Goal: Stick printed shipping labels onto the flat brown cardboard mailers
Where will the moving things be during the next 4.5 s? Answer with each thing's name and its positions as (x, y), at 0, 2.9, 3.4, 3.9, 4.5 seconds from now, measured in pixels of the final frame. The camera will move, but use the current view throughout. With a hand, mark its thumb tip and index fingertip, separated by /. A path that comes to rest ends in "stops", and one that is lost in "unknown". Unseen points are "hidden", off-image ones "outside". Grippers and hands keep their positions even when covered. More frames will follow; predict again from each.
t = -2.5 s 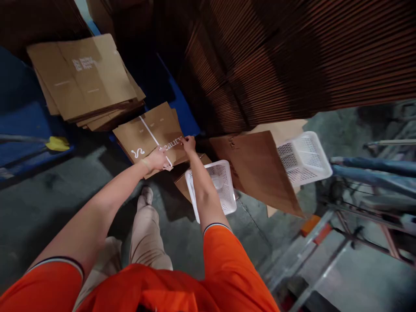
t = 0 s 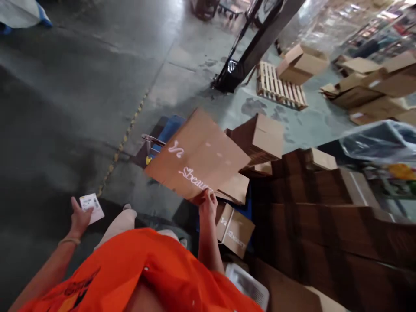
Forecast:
flat brown cardboard mailer: (197, 158) (366, 107) outside outside outside
single printed shipping label: (92, 208) hidden outside outside outside
left hand: (90, 205)/(77, 195) (363, 98)/(352, 104) outside outside outside
right hand: (203, 187)/(204, 189) (358, 122)/(354, 125) outside outside outside

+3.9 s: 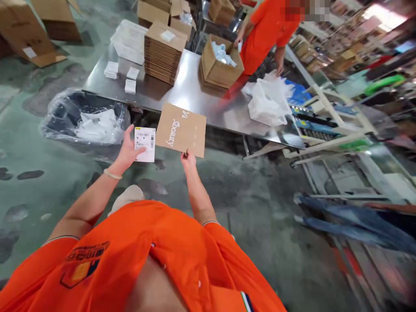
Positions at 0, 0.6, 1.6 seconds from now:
flat brown cardboard mailer: (182, 130) (180, 93) (186, 81)
single printed shipping label: (144, 144) (169, 87) (176, 78)
left hand: (148, 149)/(135, 128) (173, 84)/(170, 88) (181, 72)/(177, 78)
right hand: (185, 147)/(188, 150) (177, 104)/(179, 106) (184, 73)/(183, 79)

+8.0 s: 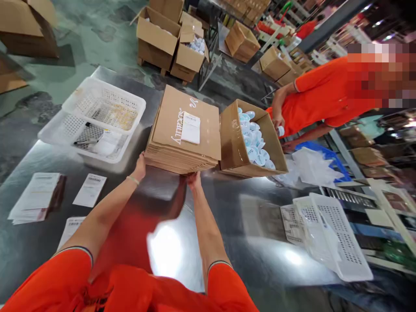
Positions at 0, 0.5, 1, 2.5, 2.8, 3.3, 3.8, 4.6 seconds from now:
flat brown cardboard mailer: (187, 124) (174, 97) stops
tall stack of brown mailers: (183, 146) (173, 119) stops
thick bundle of white labels: (190, 128) (177, 100) stops
thin stack of white labels: (90, 190) (90, 190) (90, 190) (75, 231) (78, 230) (76, 233) (81, 209) (94, 175)
small stack of white labels: (72, 231) (72, 231) (72, 231) (149, 233) (151, 237) stops
left hand: (150, 152)/(152, 152) (149, 155)/(148, 149) (95, 152)/(91, 149) (89, 242)/(72, 229) (83, 239)/(73, 230) (80, 241)/(69, 232) (87, 205)/(76, 208) (91, 182)/(79, 175)
right hand: (196, 165)/(189, 166) (190, 143)/(179, 145) (162, 193)/(164, 196) (149, 228)/(153, 226) (152, 229)/(156, 228) (153, 231)/(156, 227) stops

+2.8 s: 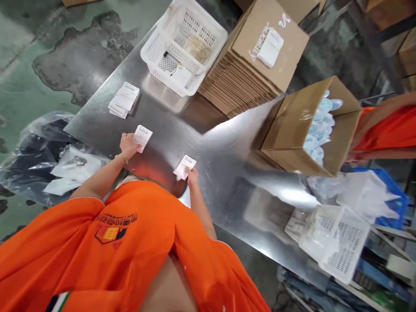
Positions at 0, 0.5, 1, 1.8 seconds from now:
thin stack of white labels: (142, 138) (141, 138) (150, 122) (164, 100)
left hand: (140, 147)/(136, 138) (139, 147)/(134, 137) (150, 124)/(144, 122) (157, 107)/(151, 97)

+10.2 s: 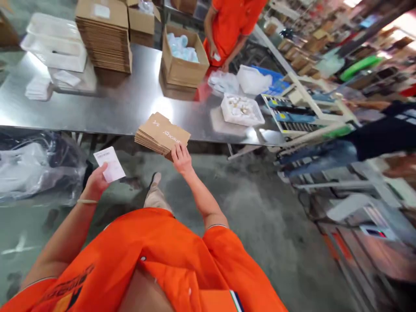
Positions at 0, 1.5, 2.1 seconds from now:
small stack of white labels: hidden (122, 113) (88, 126)
bundle of small brown mailers: (162, 136) (137, 109) (128, 102)
right hand: (171, 152)/(167, 149) (141, 111)/(143, 109) (84, 98)/(91, 102)

